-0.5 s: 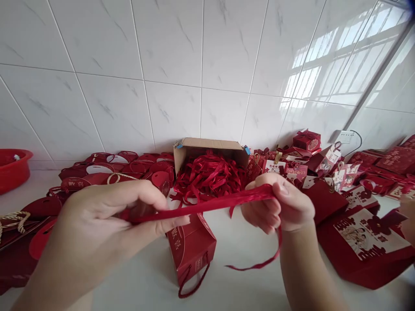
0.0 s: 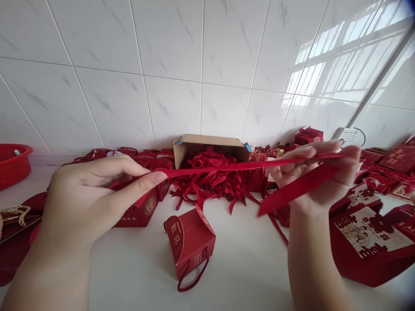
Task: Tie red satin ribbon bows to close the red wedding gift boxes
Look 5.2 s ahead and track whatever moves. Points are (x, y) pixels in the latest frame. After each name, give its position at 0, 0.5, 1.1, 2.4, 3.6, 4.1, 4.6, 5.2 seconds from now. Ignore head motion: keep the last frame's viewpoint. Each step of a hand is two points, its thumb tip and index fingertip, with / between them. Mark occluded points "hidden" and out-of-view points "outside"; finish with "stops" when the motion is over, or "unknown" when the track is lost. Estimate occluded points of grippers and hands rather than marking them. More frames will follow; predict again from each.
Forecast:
red satin ribbon: (233, 167) (274, 194) (251, 244) (245, 234) (216, 233) (233, 208) (211, 227) (214, 227)
left hand: (159, 175)/(151, 182) (201, 260)/(191, 279) (191, 241)/(190, 224) (192, 217)/(193, 224) (181, 200)/(173, 208) (182, 217)/(181, 216) (177, 209)/(181, 204) (180, 209)/(184, 193)
right hand: (343, 142)/(325, 155) (403, 164)/(357, 128) (245, 183)/(233, 166) (204, 225)/(203, 230) (207, 187)/(207, 196) (304, 156)/(298, 168) (196, 201)/(203, 209) (197, 201)/(202, 209)

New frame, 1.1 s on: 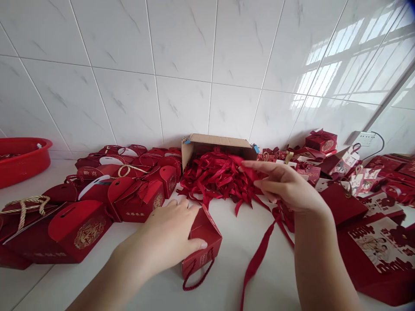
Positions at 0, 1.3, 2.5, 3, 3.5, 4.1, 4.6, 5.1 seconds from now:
small red gift box with cord handle: (202, 239) (193, 237) (194, 236) (197, 232) stops
red satin ribbon: (261, 246) (254, 236) (226, 233) (244, 209) (219, 226) (221, 227) (222, 229) (223, 232)
left hand: (199, 239)/(197, 222) (200, 215)/(200, 222) (190, 198)/(181, 205) (189, 214)/(188, 213) (185, 206)/(188, 202) (188, 207)/(191, 190) stops
right hand: (255, 184)/(243, 166) (213, 224)/(210, 229) (218, 186)/(217, 195) (325, 157)/(317, 170) (204, 199)/(210, 208) (205, 200)/(210, 207) (207, 205)/(211, 211) (205, 211)/(208, 216)

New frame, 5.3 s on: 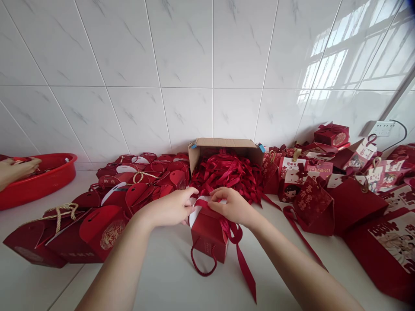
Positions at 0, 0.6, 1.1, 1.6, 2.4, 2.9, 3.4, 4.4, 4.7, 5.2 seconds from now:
small red gift box with cord handle: (210, 231) (210, 231) (210, 232) (211, 232) (210, 231) (209, 231) (210, 238) (210, 245) stops
red satin ribbon: (232, 231) (231, 230) (231, 231) (228, 218) (190, 201) (189, 200) (188, 202) (188, 195) stops
left hand: (197, 207)/(200, 194) (199, 207)/(201, 199) (199, 209)/(199, 201) (190, 183)/(185, 191) (164, 171)/(149, 175) (172, 174)/(162, 172) (179, 174)/(154, 146) (181, 169)/(178, 159) (184, 170)/(173, 162) (183, 168)/(180, 166)
right hand: (211, 204)/(213, 210) (211, 203)/(212, 209) (208, 206)/(207, 212) (218, 193)/(224, 203) (249, 199)/(246, 194) (249, 185)/(244, 178) (250, 166)/(254, 175) (248, 168)/(248, 172) stops

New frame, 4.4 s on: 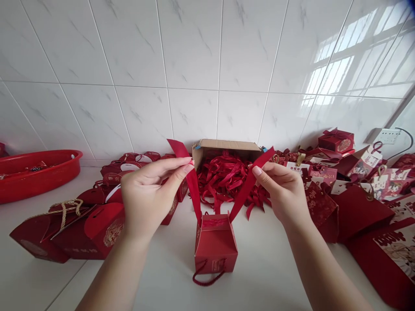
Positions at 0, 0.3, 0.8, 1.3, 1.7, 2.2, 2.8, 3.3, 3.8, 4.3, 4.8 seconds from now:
red satin ribbon: (195, 194) (194, 194) (194, 194) (244, 196) (244, 196) (245, 196) (245, 197) (246, 198) (221, 187) (218, 197) (215, 202)
left hand: (189, 168)/(187, 158) (193, 170)/(183, 162) (192, 168)/(189, 166) (195, 173)/(188, 171) (194, 171)/(192, 166) (195, 170)/(193, 167) (196, 172)/(194, 168) (203, 175)/(196, 162) (222, 187)/(211, 170) (217, 193)/(216, 178) (216, 188)/(216, 183)
right hand: (255, 170)/(255, 175) (258, 169)/(256, 175) (257, 169)/(256, 175) (257, 170)/(256, 176) (259, 168)/(258, 176) (262, 168)/(261, 175) (262, 167)/(262, 175) (254, 170)/(253, 172) (229, 190)/(225, 195) (230, 190)/(224, 193) (234, 195)/(220, 200)

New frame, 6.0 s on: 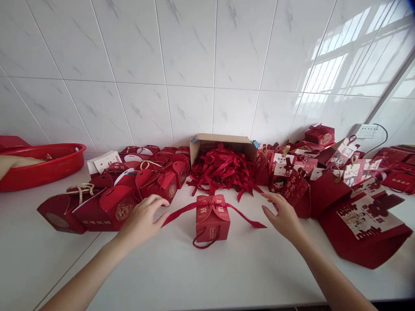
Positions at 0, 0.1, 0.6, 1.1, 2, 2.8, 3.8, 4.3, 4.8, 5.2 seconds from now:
small red gift box with cord handle: (212, 219) (212, 219) (212, 221) (213, 217) (216, 220) (218, 224) (217, 225) (218, 225) (217, 228) (217, 230)
red satin ribbon: (211, 203) (211, 203) (211, 205) (213, 204) (216, 207) (225, 199) (220, 197) (217, 200) (215, 203) (213, 204)
left hand: (171, 212)/(170, 209) (184, 207)/(184, 201) (206, 206)/(208, 195) (210, 205)/(201, 205) (206, 206)/(190, 212) (229, 193)/(224, 194) (219, 199)/(219, 195) (213, 200)/(214, 197) (206, 206)/(196, 216) (202, 208)/(194, 216)
right hand: (262, 205)/(259, 195) (248, 202)/(245, 193) (213, 218)/(207, 196) (220, 209)/(226, 196) (236, 201)/(241, 210) (226, 197)/(226, 195) (222, 201)/(220, 203) (220, 202)/(221, 208) (221, 201)/(221, 209) (218, 205)/(220, 211)

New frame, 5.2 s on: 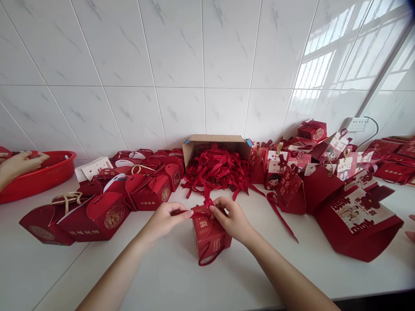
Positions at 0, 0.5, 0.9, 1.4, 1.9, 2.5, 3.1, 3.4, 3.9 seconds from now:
red satin ribbon: (206, 207) (211, 197) (214, 203) (211, 205) stops
left hand: (194, 212)/(187, 220) (216, 195)/(221, 198) (211, 210)/(209, 203) (210, 212)/(205, 213) (204, 215)/(206, 216) (202, 212)/(208, 214) (206, 214)/(208, 211) (205, 210)/(208, 212) (208, 211)/(207, 211)
right hand: (210, 208)/(213, 214) (211, 212)/(218, 223) (211, 208)/(212, 216) (213, 204)/(221, 204) (212, 208)/(210, 209) (213, 210)/(213, 217) (209, 213)/(202, 215) (215, 210)/(208, 223) (215, 209)/(214, 228)

